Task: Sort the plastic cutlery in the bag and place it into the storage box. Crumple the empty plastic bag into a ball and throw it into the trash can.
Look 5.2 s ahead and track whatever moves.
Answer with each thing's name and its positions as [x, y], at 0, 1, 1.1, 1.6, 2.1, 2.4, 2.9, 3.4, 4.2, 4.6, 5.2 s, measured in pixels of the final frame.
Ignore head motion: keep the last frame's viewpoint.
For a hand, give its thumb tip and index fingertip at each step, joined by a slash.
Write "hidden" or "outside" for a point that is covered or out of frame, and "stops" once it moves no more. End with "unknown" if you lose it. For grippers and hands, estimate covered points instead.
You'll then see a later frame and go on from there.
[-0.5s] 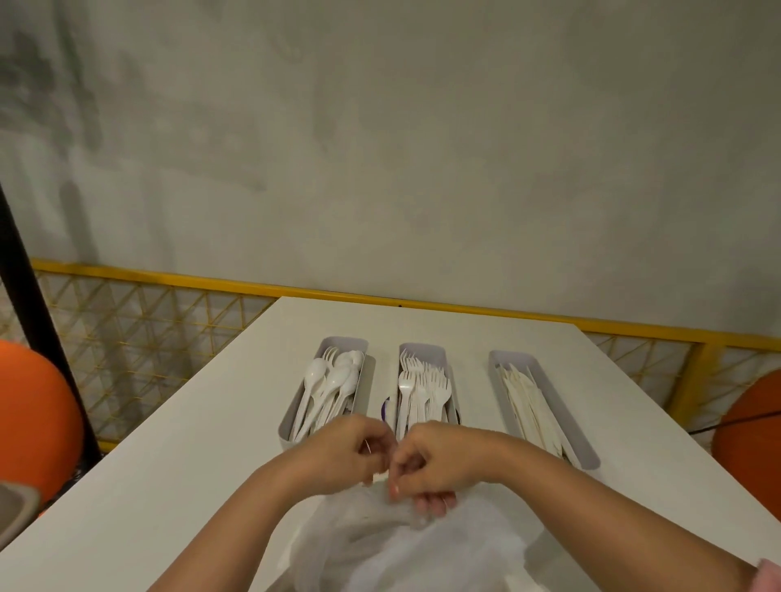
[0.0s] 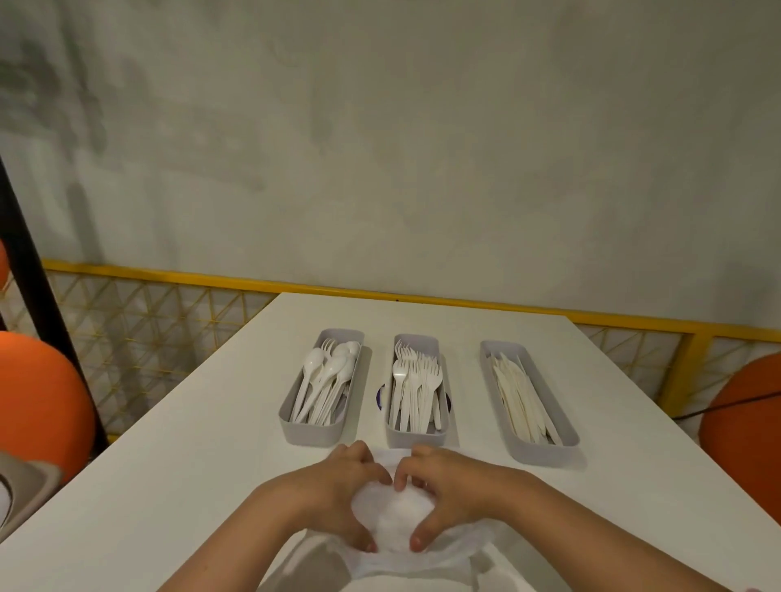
white plastic bag: [400, 522] [394, 511] [395, 514] [400, 511] [401, 493] [425, 510] [451, 518] [455, 511] [436, 509] [412, 501] [432, 512]
white plastic knife: hidden hidden hidden hidden [408, 442] [456, 429] [526, 375] [523, 397] hidden hidden hidden
left hand: [380, 542]/[402, 474] [358, 489]/[369, 481] [356, 491]/[370, 486] [356, 457]/[371, 470] [352, 461]/[374, 457] [371, 482]/[386, 491] [445, 510]/[455, 462] [451, 499]/[457, 460] [414, 464]/[409, 437] [368, 505]/[335, 449] [367, 515]/[378, 492]
right hand: [407, 544]/[388, 483] [418, 513]/[438, 512] [416, 520]/[436, 517] [392, 472]/[390, 432] [401, 471]/[405, 472] [442, 397]/[429, 416] [532, 341]/[517, 337] [520, 367]/[526, 351] [451, 434]/[445, 407] [451, 535]/[459, 436] [521, 484]/[508, 504]

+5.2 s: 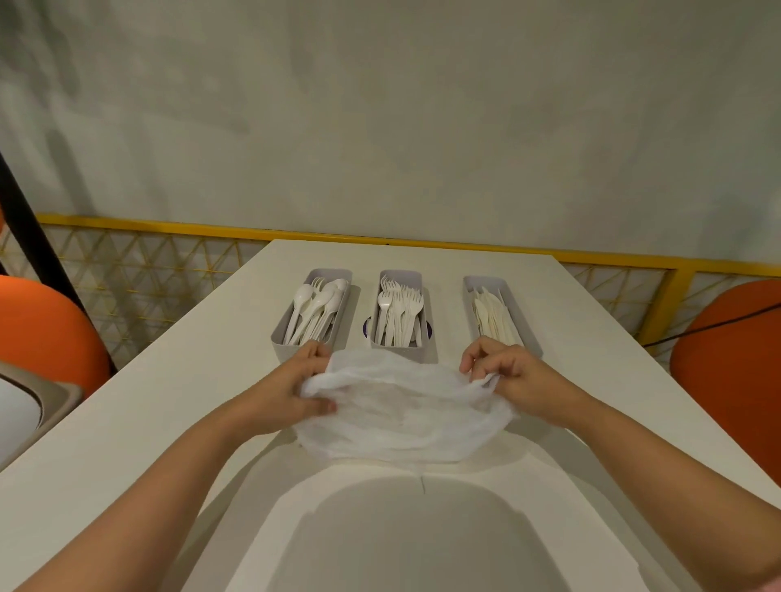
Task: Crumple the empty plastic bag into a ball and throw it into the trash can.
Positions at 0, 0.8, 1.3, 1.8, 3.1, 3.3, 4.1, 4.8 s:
white plastic bag: [403, 406] [406, 415] [407, 406] [404, 384] [413, 392] [405, 396] [389, 359] [313, 299]
left hand: [347, 410]/[356, 392] [321, 421]/[346, 433] [378, 406]/[384, 389] [409, 400]/[395, 359] [387, 363]/[385, 384] [384, 368]/[384, 379] [376, 383]/[395, 374] [314, 280]/[333, 293]
right hand: [484, 385]/[466, 396] [432, 365]/[425, 343] [340, 481]/[346, 401] [407, 392]/[387, 384] [447, 359]/[436, 362] [410, 372]/[436, 365] [400, 323]/[388, 335] [315, 268]/[321, 283]

